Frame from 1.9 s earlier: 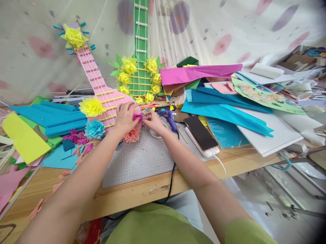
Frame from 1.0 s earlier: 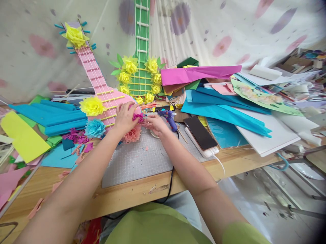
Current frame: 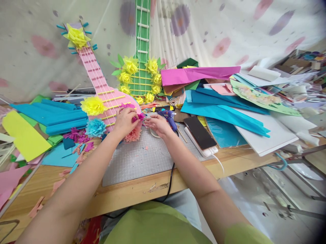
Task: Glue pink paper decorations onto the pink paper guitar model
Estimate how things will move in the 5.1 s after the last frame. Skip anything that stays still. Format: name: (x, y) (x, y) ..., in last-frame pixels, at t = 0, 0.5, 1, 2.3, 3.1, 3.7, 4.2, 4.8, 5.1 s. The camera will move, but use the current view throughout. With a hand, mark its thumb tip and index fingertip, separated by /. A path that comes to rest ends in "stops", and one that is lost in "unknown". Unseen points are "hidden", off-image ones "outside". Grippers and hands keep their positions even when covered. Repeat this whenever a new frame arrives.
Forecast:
blue hot glue gun: (168, 115) (168, 115) (167, 115) (152, 126) (152, 126) (152, 125) (164, 113) stops
small pink paper piece: hidden (133, 114) (127, 124) (130, 129) (131, 128) (130, 128) (124, 114) (135, 105) (136, 107)
left hand: (139, 119)/(138, 120) (133, 115)/(131, 116) (130, 125)/(128, 126) (130, 130)/(121, 129) (132, 131)/(123, 130) (130, 130)/(122, 130) (128, 112)/(123, 111) (137, 106)/(135, 103) (138, 108)/(136, 105)
right hand: (147, 122)/(152, 117) (160, 128)/(162, 125) (163, 119)/(168, 115) (147, 132)/(153, 134) (147, 132)/(153, 135) (147, 133)/(151, 133) (159, 115)/(163, 117) (168, 120)/(177, 114) (166, 122)/(165, 121)

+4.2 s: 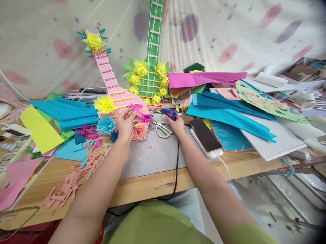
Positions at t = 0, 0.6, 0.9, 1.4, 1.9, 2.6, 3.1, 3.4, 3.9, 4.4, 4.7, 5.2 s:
small pink paper piece: (134, 113) (145, 105) (146, 106) (150, 120) (150, 123) (152, 122) (152, 123) (150, 121) (149, 120) (149, 119) (149, 119) hidden
left hand: (137, 111)/(133, 110) (147, 106)/(144, 103) (148, 108)/(145, 105) (151, 122)/(144, 118) (151, 122)/(145, 116) (149, 122)/(147, 107) (148, 118)/(148, 104) stops
right hand: (165, 116)/(169, 118) (174, 120)/(183, 116) (174, 122)/(172, 121) (158, 114)/(160, 119) (151, 123)/(154, 122) (154, 122)/(159, 122) (153, 126)/(158, 121) (149, 123)/(155, 117) (150, 122)/(154, 117) stops

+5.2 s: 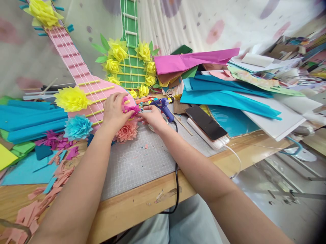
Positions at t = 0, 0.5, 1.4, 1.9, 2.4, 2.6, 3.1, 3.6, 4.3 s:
blue hot glue gun: (161, 104) (161, 104) (161, 104) (162, 105) (161, 105) (161, 105) (161, 105) (166, 103) (167, 101)
left hand: (134, 110)/(130, 95) (117, 100)/(116, 90) (119, 112)/(121, 110) (115, 106)/(117, 105) (121, 111)/(121, 109) (120, 111)/(120, 110) (118, 109)/(119, 110) stops
right hand: (137, 115)/(144, 109) (139, 116)/(143, 110) (169, 115)/(175, 113) (159, 114)/(163, 109) (160, 113)/(163, 109) (160, 113)/(163, 110) (161, 113)/(163, 110) (164, 110)/(166, 108) (164, 109)/(165, 105)

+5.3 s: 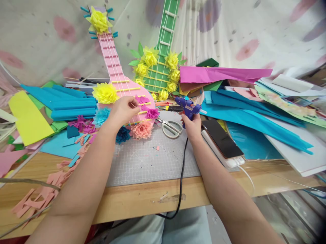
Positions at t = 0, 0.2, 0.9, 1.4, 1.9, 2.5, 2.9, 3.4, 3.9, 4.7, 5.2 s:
blue hot glue gun: (188, 107) (183, 110) (161, 129) (160, 130) (160, 130) (161, 128) (183, 113) (180, 114) stops
small pink paper piece: (139, 106) (137, 112) (134, 137) (133, 137) (134, 137) (135, 135) (131, 129) (133, 110) (163, 116) (160, 121) hidden
left hand: (139, 109)/(137, 109) (141, 114)/(137, 113) (134, 139)/(130, 133) (133, 139)/(130, 132) (134, 139)/(131, 133) (136, 139)/(132, 132) (132, 131)/(129, 128) (133, 112)/(131, 111) (165, 116)/(162, 115) (111, 115)/(105, 113) (102, 123)/(100, 125)
right hand: (181, 113)/(183, 112) (174, 115)/(174, 120) (156, 137)/(163, 139) (155, 137)/(162, 139) (155, 137)/(161, 138) (156, 135)/(163, 138) (176, 115)/(178, 118) (175, 116)/(183, 113) (165, 120)/(165, 117) (168, 117)/(169, 120) (158, 110)/(163, 114)

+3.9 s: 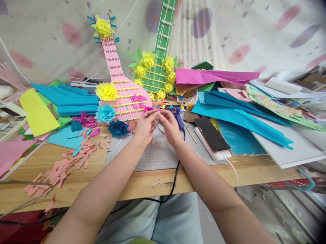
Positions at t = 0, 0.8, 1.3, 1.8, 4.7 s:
pink paper guitar model: (119, 83) (119, 83) (119, 85) (106, 95) (132, 114)
left hand: (160, 112)/(157, 111) (112, 111)/(106, 109) (104, 118)/(102, 120) (73, 119)/(79, 123) unknown
right hand: (159, 116)/(159, 113) (162, 113)/(164, 117) (154, 108)/(159, 111) (130, 128)/(137, 129) (134, 138)/(137, 143)

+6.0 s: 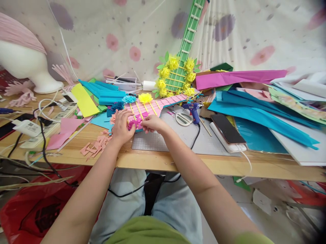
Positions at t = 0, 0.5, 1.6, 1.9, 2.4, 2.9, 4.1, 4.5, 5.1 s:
left hand: (134, 124)/(135, 115) (133, 124)/(134, 116) (103, 117)/(101, 113) (101, 119)/(100, 115) (102, 120)/(101, 116) (102, 121)/(101, 115) (106, 99)/(114, 103) (120, 99)/(117, 99) (139, 112)/(141, 113)
right hand: (141, 125)/(143, 127) (140, 126)/(142, 127) (144, 127)/(142, 127) (141, 127)/(140, 127) (140, 126)/(139, 126) (139, 128)/(138, 126) (159, 114)/(158, 111) (158, 110)/(157, 108) (193, 100)/(193, 100)

